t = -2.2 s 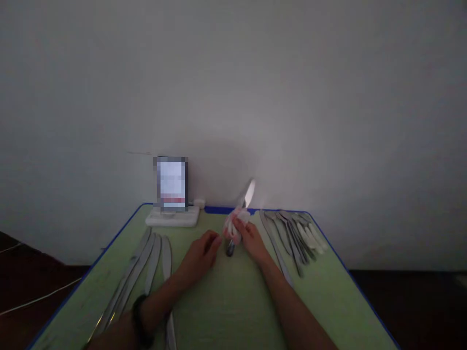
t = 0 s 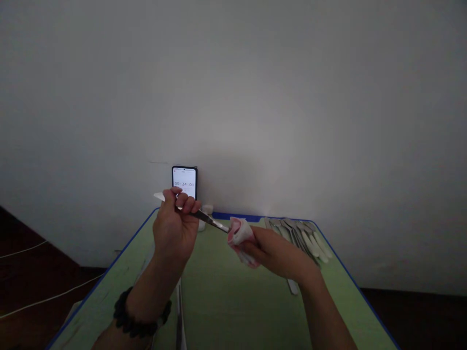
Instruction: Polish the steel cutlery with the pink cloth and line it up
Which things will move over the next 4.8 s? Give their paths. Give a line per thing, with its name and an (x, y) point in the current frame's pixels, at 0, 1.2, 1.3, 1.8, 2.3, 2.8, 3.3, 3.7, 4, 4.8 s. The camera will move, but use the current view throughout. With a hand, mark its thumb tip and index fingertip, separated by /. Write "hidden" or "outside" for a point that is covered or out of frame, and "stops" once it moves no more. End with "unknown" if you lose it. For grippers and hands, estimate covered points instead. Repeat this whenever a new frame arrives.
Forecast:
pink and white cloth: (242, 239) (231, 234) (238, 234) (236, 239) (242, 242) (233, 264) (236, 265) stops
steel table knife: (205, 218) (211, 219) (210, 218) (213, 219) (211, 214) (199, 211) (243, 234) (264, 256) (265, 257) (272, 256)
left hand: (168, 186)/(179, 190) (183, 188)/(191, 199) (179, 190)/(187, 198) (186, 188)/(193, 193) (202, 204)/(196, 203) (190, 193)/(185, 191) (235, 219)/(233, 219) (237, 251)/(237, 238) (237, 250)/(237, 240) (276, 257)/(262, 227)
right hand: (241, 243)/(236, 245) (232, 240)/(234, 241) (237, 241)/(239, 241) (234, 242)/(236, 245) (238, 237)/(242, 251) (234, 256)/(235, 245) (246, 242)/(247, 250) (262, 255)/(265, 263) (263, 252)/(267, 254) (283, 244)/(277, 242)

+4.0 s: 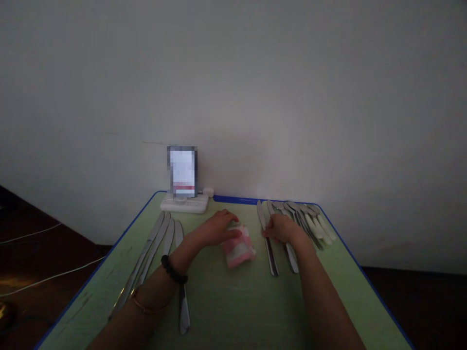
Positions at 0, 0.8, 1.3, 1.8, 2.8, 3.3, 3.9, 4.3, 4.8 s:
pink and white cloth: (238, 248) (238, 248) (238, 248) (238, 248) (223, 232) (223, 233) (227, 221) (235, 221) (233, 223)
steel table knife: (267, 238) (274, 238) (279, 238) (274, 237) stops
steel table knife: (182, 274) (182, 274) (182, 274) (182, 274) (201, 272) (196, 264) (206, 248) (211, 245) (213, 245)
left hand: (239, 231)/(239, 223) (279, 239)/(265, 210) (281, 238)/(268, 211) (254, 226)/(249, 211) (201, 291)/(205, 267) (199, 265)/(201, 251) (213, 245)/(212, 237) (215, 236)/(217, 239) (216, 242)/(220, 236)
right hand: (266, 234)/(269, 236) (286, 226)/(280, 225) (283, 224)/(278, 220) (264, 219)/(260, 215) (230, 218)/(234, 218) (231, 225)/(233, 229) (235, 225)/(235, 221) (242, 219)/(243, 218) (241, 224)/(237, 218)

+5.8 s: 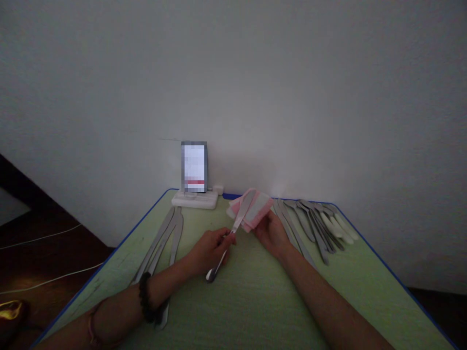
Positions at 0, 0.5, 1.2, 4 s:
left hand: (235, 235)/(233, 245) (237, 240)/(234, 248) (234, 246)/(240, 239) (231, 248)/(218, 259)

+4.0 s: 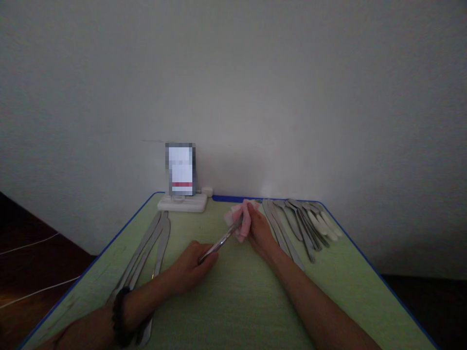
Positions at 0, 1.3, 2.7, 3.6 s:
steel table knife: (224, 239) (226, 242) (230, 246) (230, 247)
left hand: (218, 252)/(204, 265) (223, 260)/(207, 269) (225, 269)/(212, 275) (225, 271)/(212, 277)

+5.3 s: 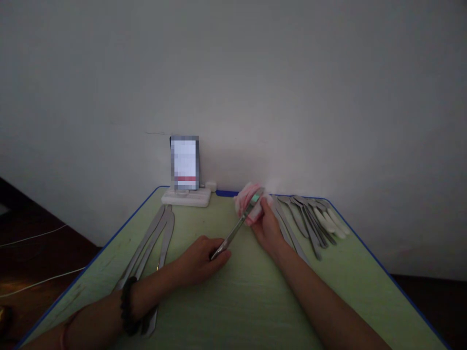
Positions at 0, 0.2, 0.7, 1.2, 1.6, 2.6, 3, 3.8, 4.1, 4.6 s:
pink and white cloth: (252, 202) (252, 200) (255, 204) (256, 204) (258, 204) (261, 193) (269, 167) (289, 156) (289, 149) (304, 132)
steel table knife: (236, 229) (238, 230) (238, 233) (240, 233) (240, 233) (244, 210) (249, 185) (250, 182) (249, 184) (252, 180)
left hand: (229, 252)/(215, 261) (230, 255)/(215, 263) (228, 260)/(211, 268) (229, 261)/(213, 268) (232, 260)/(213, 270) (231, 225)/(224, 235) (237, 198)/(221, 216) (227, 194)/(214, 216) (228, 195)/(211, 216) (235, 191)/(225, 217)
right hand: (261, 197)/(255, 196) (264, 195)/(258, 195) (273, 198)/(261, 197) (276, 198)/(261, 193) (273, 196)/(260, 192) (283, 185)/(269, 182) (295, 167)/(288, 152) (319, 150)/(303, 131) (315, 143)/(302, 133) (312, 118)/(302, 126)

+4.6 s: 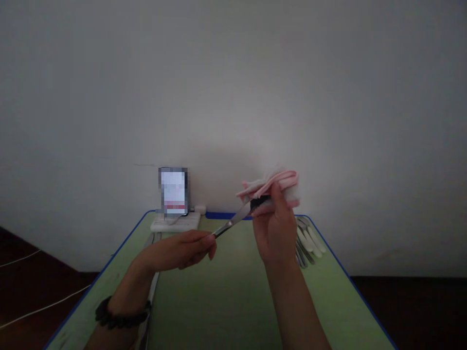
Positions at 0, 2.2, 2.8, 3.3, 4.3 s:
pink and white cloth: (271, 193) (222, 210) (257, 205) (242, 212) (254, 205)
steel table knife: (233, 221) (225, 213) (237, 221) (242, 213) (246, 218)
left hand: (218, 236)/(210, 257) (213, 227)/(207, 244) (215, 233)/(208, 248) (221, 231)/(209, 243) (234, 235)/(217, 254)
right hand: (276, 180)/(268, 188) (233, 200)/(228, 205) (263, 185)/(261, 199) (247, 191)/(250, 203) (271, 186)/(259, 198)

